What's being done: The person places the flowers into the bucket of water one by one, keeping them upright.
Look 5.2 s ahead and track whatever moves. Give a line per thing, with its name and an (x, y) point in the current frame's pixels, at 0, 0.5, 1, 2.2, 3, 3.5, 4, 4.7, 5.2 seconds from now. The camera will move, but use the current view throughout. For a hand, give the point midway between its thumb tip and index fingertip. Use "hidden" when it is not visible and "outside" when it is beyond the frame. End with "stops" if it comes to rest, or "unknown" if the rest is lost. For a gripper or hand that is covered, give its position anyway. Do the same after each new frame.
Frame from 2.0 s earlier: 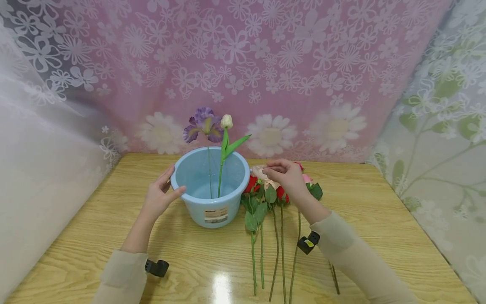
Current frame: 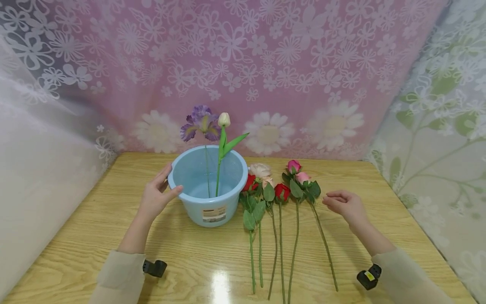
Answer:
light pink rose: (314, 209) (314, 209) (314, 209) (313, 209) (317, 207) (322, 203) (324, 197) (323, 191) (312, 185)
right hand: (329, 196) (332, 204) (328, 215) (319, 221) (323, 219) (325, 214) (327, 209) (326, 204) (315, 200)

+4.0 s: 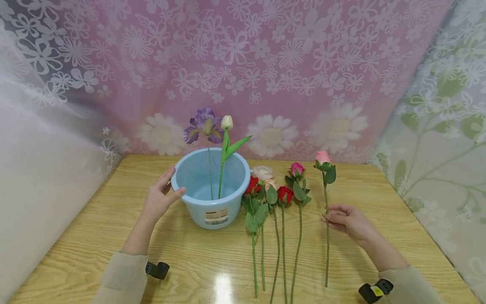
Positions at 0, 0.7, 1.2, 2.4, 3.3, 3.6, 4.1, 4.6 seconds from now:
light pink rose: (327, 199) (325, 193) (314, 187) (292, 152) (258, 128) (246, 134) (233, 140) (224, 144)
right hand: (330, 212) (329, 207) (318, 203) (291, 167) (255, 142) (244, 149) (233, 157) (226, 162)

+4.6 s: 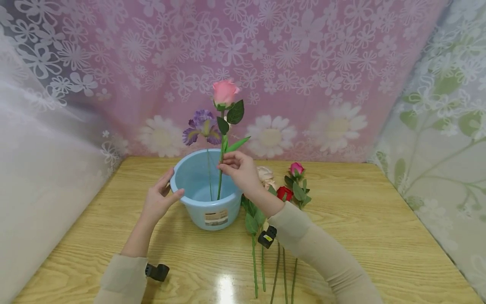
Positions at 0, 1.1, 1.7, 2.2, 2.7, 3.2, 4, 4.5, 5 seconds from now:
light pink rose: (222, 145) (214, 152) (208, 158) (188, 157) stops
right hand: (225, 162) (220, 170) (219, 171) (228, 170) (247, 169) (271, 173) (301, 190) (309, 205) (307, 214)

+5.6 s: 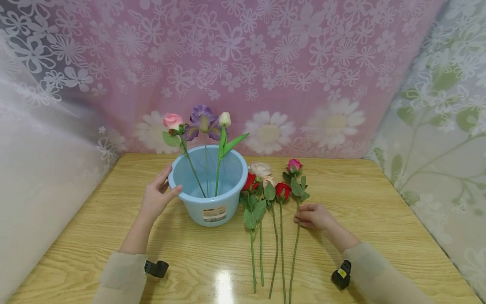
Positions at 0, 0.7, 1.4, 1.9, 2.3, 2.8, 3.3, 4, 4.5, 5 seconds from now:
magenta rose: (298, 218) (299, 217) (311, 190) (316, 167) (318, 148) (317, 124) (319, 111) (280, 119) (257, 129) (246, 136)
right hand: (302, 210) (305, 207) (313, 186) (318, 167) (319, 152) (316, 129) (311, 119) (273, 135) (254, 145) (244, 152)

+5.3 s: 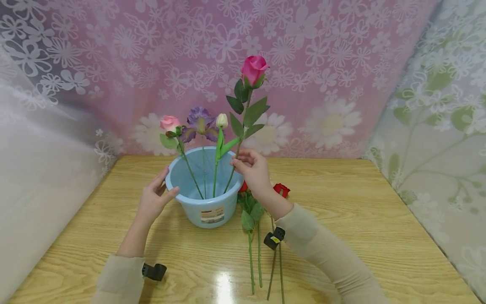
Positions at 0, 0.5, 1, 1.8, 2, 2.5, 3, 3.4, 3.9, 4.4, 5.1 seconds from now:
right hand: (239, 157) (240, 156) (244, 157) (258, 166) (263, 170) (274, 182) (283, 196) (287, 208) (289, 220) (287, 223) (284, 225)

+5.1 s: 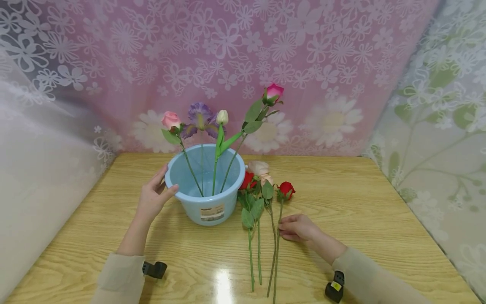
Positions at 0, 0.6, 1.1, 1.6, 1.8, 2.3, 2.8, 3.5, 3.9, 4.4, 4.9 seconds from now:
red rose: (279, 231) (282, 230) (285, 217) (289, 198) (290, 192) (288, 182) (280, 163) (278, 131) (274, 117) (247, 136) (235, 142)
right hand: (284, 223) (288, 220) (292, 208) (292, 190) (293, 185) (291, 177) (285, 161) (281, 128) (274, 118) (251, 132) (235, 147)

